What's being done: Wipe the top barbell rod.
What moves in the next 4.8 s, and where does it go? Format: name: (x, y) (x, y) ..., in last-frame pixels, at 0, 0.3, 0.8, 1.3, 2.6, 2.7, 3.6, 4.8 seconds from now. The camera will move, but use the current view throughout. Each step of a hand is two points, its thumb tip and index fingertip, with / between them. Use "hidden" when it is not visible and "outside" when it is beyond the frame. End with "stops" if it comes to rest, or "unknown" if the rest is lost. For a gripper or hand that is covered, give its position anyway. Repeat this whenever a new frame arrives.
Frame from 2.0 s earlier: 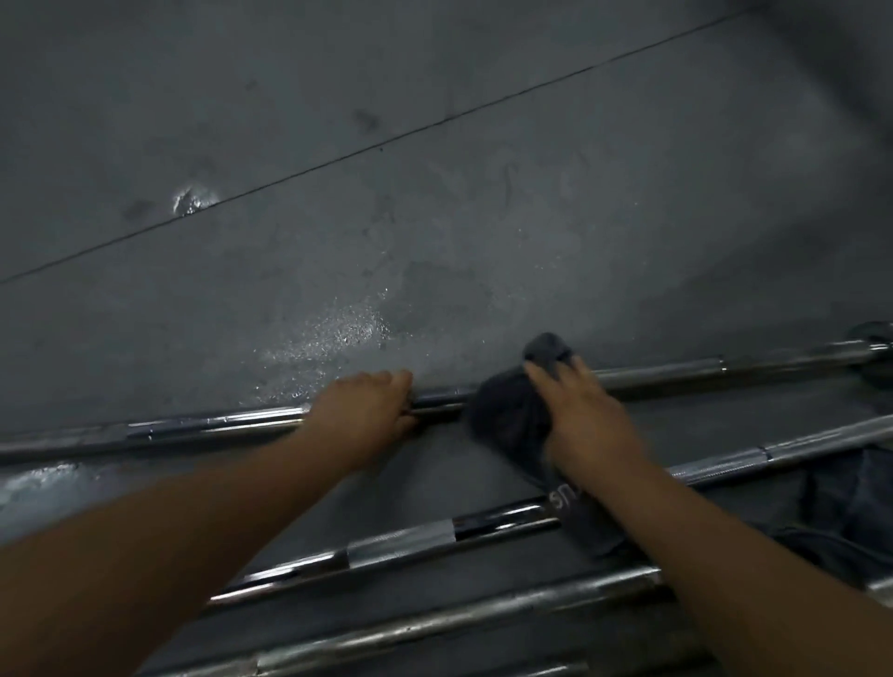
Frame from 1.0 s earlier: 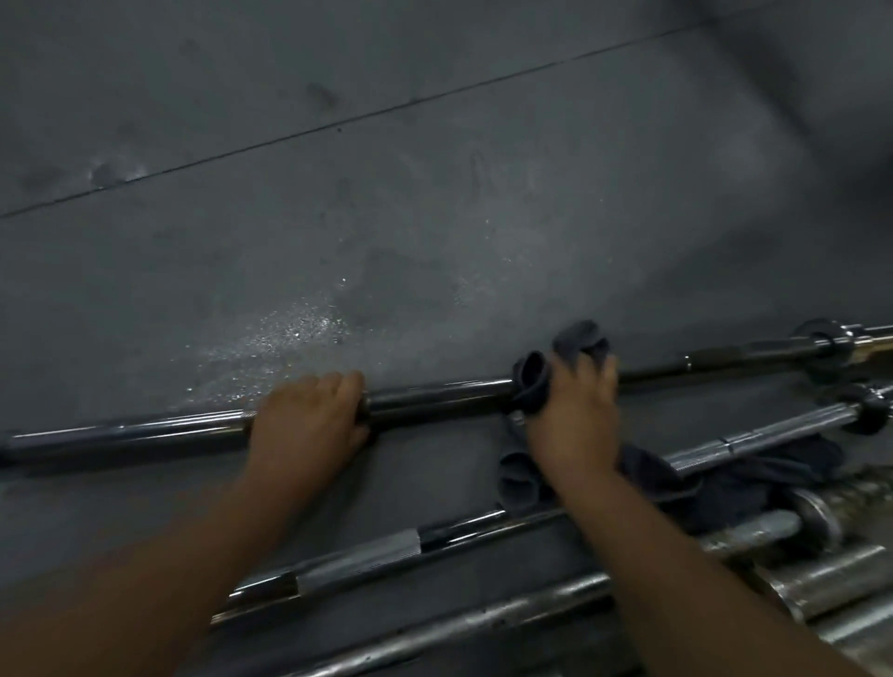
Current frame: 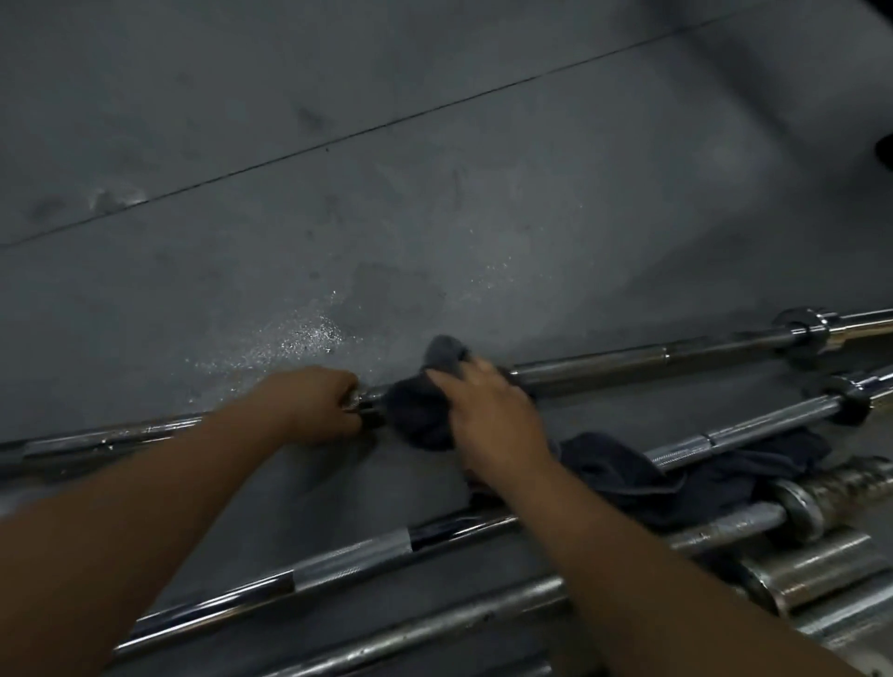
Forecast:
dark blue-gray cloth: (537, 447) (531, 449) (535, 450) (583, 439) (570, 443) (575, 450) (479, 434) (453, 453)
chrome barbell rod: (307, 412) (304, 415) (308, 414) (355, 409) (340, 409) (334, 414) (304, 413) (297, 419)
left hand: (352, 421)/(340, 405) (355, 429)/(341, 419) (369, 427)/(353, 417) (436, 421)/(421, 409) (422, 415)/(414, 410) (414, 412)/(400, 394) (318, 438)/(307, 427) (335, 436)/(335, 432)
right hand: (457, 406)/(430, 375) (450, 402)/(431, 368) (472, 415)/(440, 373) (598, 396)/(576, 349) (487, 403)/(475, 358) (481, 423)/(458, 369) (481, 412)/(455, 364) (417, 426)/(391, 375)

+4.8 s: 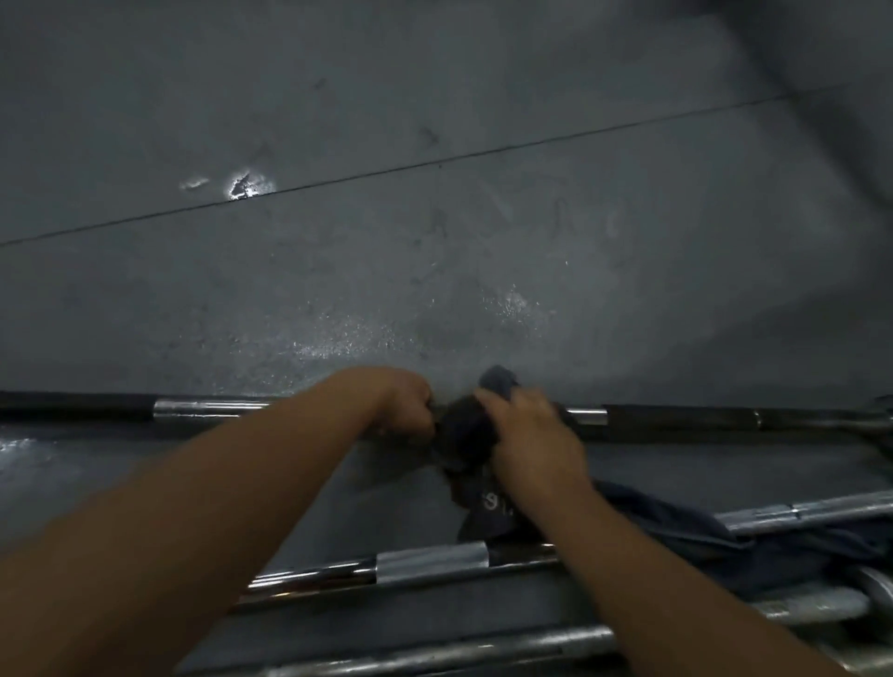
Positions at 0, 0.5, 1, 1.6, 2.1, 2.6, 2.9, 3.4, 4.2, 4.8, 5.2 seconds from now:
dark blue-gray cloth: (537, 475) (547, 470) (567, 464) (578, 472) (582, 465) (621, 482) (612, 490) (610, 479) (548, 472) (597, 483) (548, 466)
left hand: (426, 437)/(422, 433) (420, 430)/(415, 407) (413, 440)/(420, 411) (434, 439)/(424, 428) (426, 425)/(414, 406) (419, 427)/(415, 402) (403, 453)/(408, 426) (405, 444)/(407, 421) (404, 447)/(409, 421) (413, 446)/(407, 424) (427, 431)/(413, 411)
right hand: (503, 442)/(483, 387) (553, 433)/(541, 395) (577, 434)/(579, 401) (466, 432)/(458, 390) (586, 421)/(591, 391) (529, 456)/(524, 384) (534, 481)/(530, 404) (519, 483)/(524, 396) (563, 466)/(536, 402) (613, 452)/(597, 411) (559, 456)/(531, 397)

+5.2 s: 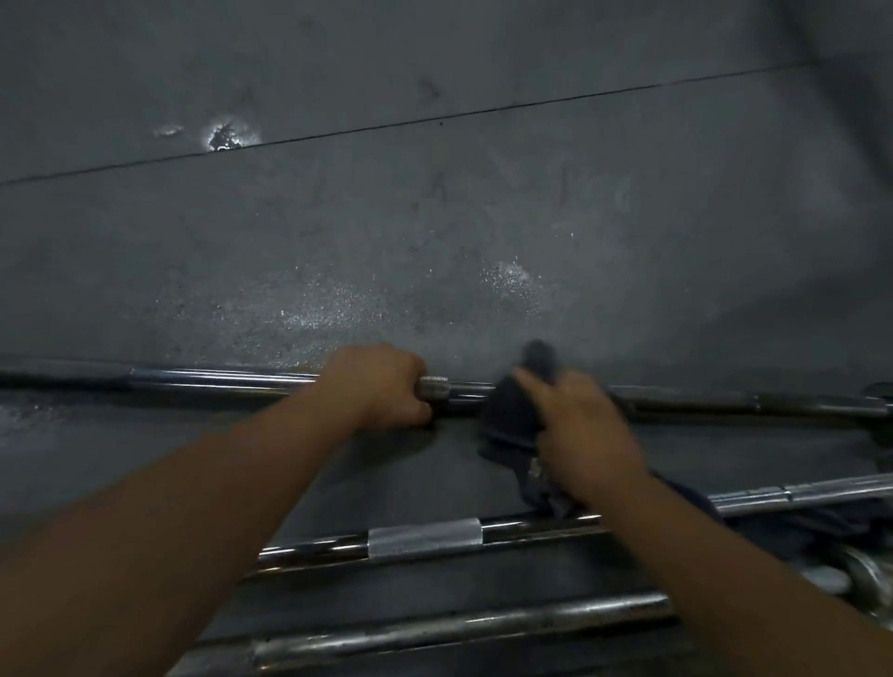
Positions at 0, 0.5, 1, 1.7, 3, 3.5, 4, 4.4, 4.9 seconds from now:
dark blue-gray cloth: (544, 447) (573, 447) (557, 446) (590, 451) (481, 381) (461, 424) (469, 428) (355, 482) (421, 482)
chrome barbell rod: (393, 388) (391, 394) (391, 395) (387, 395) (442, 404) (442, 404) (440, 392) (414, 389) (424, 391)
left hand: (421, 409)/(407, 387) (410, 412)/(405, 381) (392, 409)/(391, 384) (348, 419)/(372, 368) outside outside (151, 412)/(166, 349) (170, 393)/(155, 369) (169, 409)/(171, 386)
right hand: (556, 437)/(531, 376) (591, 440)/(579, 390) (547, 436)/(542, 392) (512, 445)/(472, 380) (438, 326)/(416, 299) (419, 391)/(380, 330) (361, 407)/(348, 338) (211, 423)/(207, 375) (331, 432)/(339, 365)

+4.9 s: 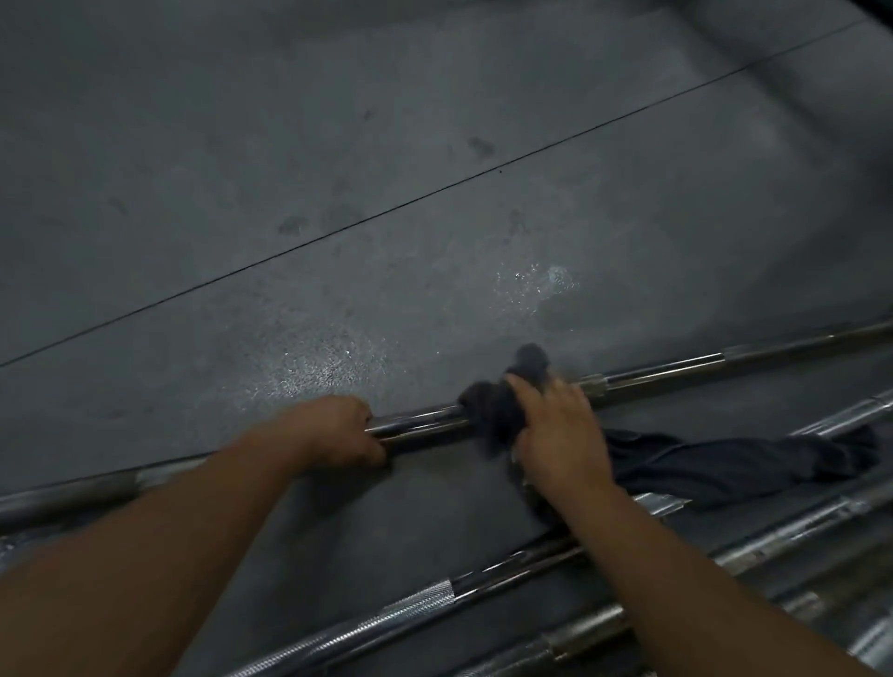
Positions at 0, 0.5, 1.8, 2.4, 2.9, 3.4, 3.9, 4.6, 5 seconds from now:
dark blue-gray cloth: (628, 458) (637, 452) (546, 447) (609, 451) (568, 462) (550, 452) (547, 457) (626, 460) (630, 463)
left hand: (385, 456)/(368, 438) (393, 448)/(381, 425) (382, 450)/(365, 440) (336, 464)/(323, 442) (331, 461)/(324, 440) (344, 450)/(326, 438) (363, 451)/(348, 451) (372, 445)/(351, 428) (375, 447)/(353, 431)
right hand: (524, 440)/(510, 383) (524, 426)/(524, 392) (396, 452)/(378, 408) (523, 441)/(512, 395) (455, 438)/(451, 414) (423, 446)/(416, 412) (400, 466)/(380, 412) (539, 389)/(542, 398) (538, 403)/(537, 383)

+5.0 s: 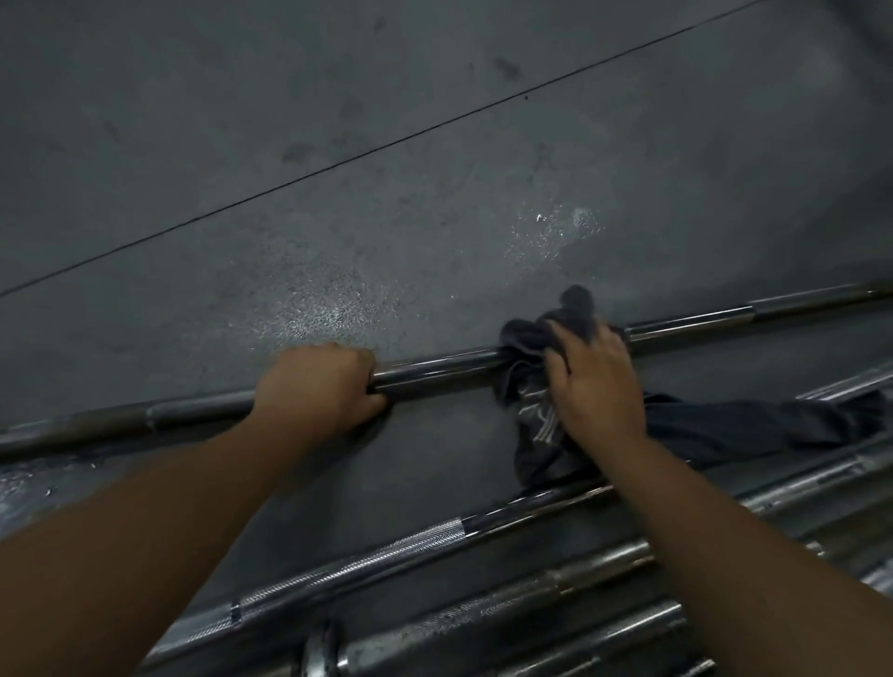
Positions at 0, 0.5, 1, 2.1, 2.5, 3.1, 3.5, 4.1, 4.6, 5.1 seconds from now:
dark blue-gray cloth: (649, 415) (631, 415) (642, 421) (578, 395) (589, 391) (634, 410) (621, 407) (587, 431) (594, 445) (506, 431)
left hand: (387, 391)/(364, 374) (388, 391)/(361, 375) (386, 393)/(358, 376) (383, 388)/(356, 371) (386, 401)/(372, 389) (386, 392)/(362, 371) (354, 402)/(331, 382) (293, 407)/(292, 356) (188, 404)/(192, 328) outside
right hand: (557, 351)/(556, 332) (538, 343)/(547, 332) (549, 353)/(557, 338) (434, 385)/(431, 349) (440, 380)/(434, 345) (552, 338)/(563, 351) (518, 354)/(531, 357) (452, 392)/(425, 371) (426, 390)/(399, 359) (337, 376)/(331, 347)

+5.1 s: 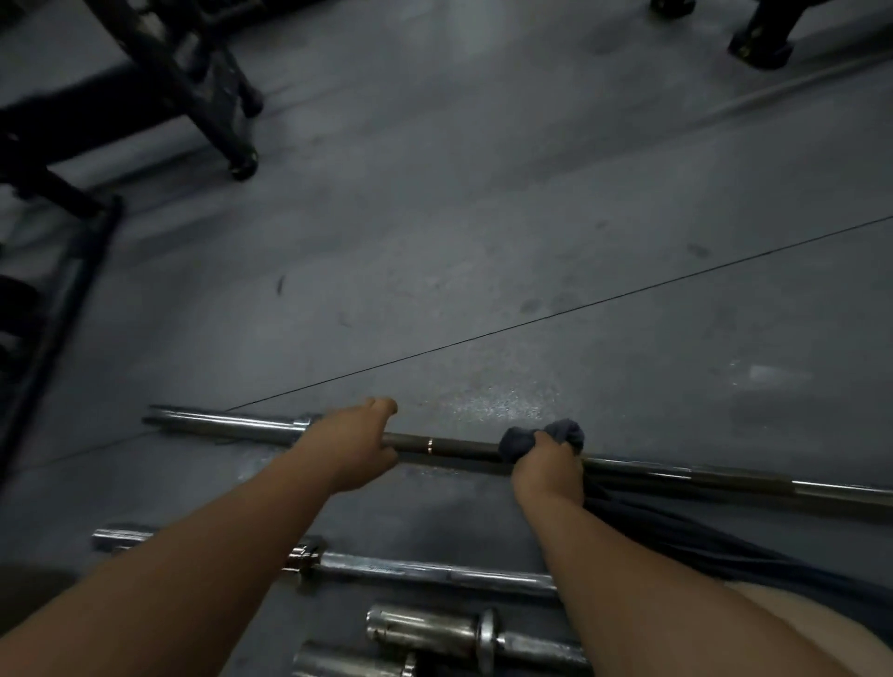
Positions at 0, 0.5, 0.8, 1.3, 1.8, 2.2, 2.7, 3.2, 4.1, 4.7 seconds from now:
dark blue-gray cloth: (642, 519) (605, 519) (560, 496) (542, 500) (569, 508) (573, 507) (559, 506) (510, 482) (472, 488) (489, 503)
chrome barbell rod: (742, 482) (748, 482) (760, 482) (763, 488) (762, 485) (765, 482) (761, 489) (760, 488) (731, 477) (705, 477)
left hand: (395, 446)/(396, 401) (414, 467)/(421, 432) (428, 456)/(421, 444) (439, 461)/(439, 462) (427, 458)/(430, 444) (429, 454)/(430, 441) (421, 460)/(422, 444) (415, 454)/(413, 446) (382, 454)/(387, 448) (333, 450)/(354, 431)
right hand: (534, 447)/(532, 430) (531, 471)/(533, 451) (464, 452)/(471, 442) (443, 447)/(449, 444) (507, 445)/(519, 445) (507, 441)/(524, 444) (511, 445)/(519, 465) (431, 439)/(442, 443) (396, 447)/(408, 447) (417, 473)/(421, 424)

